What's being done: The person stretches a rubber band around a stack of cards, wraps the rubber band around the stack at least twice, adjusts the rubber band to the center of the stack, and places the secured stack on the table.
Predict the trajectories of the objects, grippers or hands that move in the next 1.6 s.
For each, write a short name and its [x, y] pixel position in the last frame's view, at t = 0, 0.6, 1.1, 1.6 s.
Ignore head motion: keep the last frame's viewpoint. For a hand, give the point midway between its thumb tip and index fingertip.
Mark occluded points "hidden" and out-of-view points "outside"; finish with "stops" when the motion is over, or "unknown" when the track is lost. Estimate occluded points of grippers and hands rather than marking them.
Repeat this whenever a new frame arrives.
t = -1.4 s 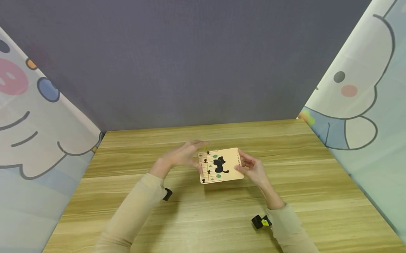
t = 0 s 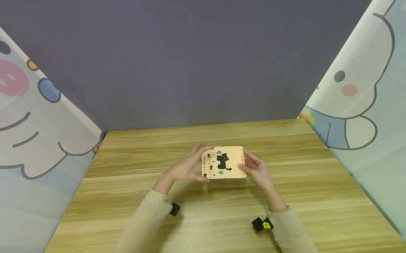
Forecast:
stack of cards with black cat print: [223, 162] [225, 157] [219, 151] [220, 148]
yellow rubber band: [209, 164] [210, 155] [206, 148] [207, 145]
left hand: [211, 166] [210, 160] [201, 157] [197, 156]

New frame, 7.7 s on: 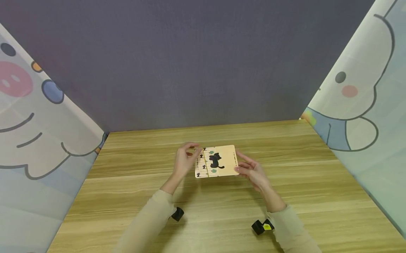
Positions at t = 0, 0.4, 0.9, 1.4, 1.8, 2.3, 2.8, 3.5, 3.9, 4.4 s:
stack of cards with black cat print: [216, 161] [215, 161] [216, 162] [216, 160] [216, 161] [216, 159] [215, 162] [216, 160] [219, 154] [221, 148]
yellow rubber band: [206, 162] [205, 162] [206, 162] [206, 161] [207, 162] [208, 160] [208, 163] [209, 160] [211, 155] [213, 147]
left hand: [199, 148] [201, 148] [205, 149] [203, 145] [206, 149] [205, 146] [210, 150] [205, 145] [205, 150] [206, 163]
right hand: [236, 163] [236, 163] [235, 164] [236, 162] [236, 163] [236, 161] [235, 163] [237, 162] [240, 158] [243, 151]

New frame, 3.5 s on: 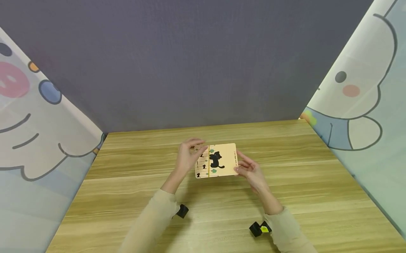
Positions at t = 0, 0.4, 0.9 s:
stack of cards with black cat print: [216, 160] [219, 154] [221, 148]
yellow rubber band: [209, 161] [211, 155] [214, 147]
left hand: [205, 146] [205, 151] [206, 164]
right hand: [237, 162] [240, 158] [243, 151]

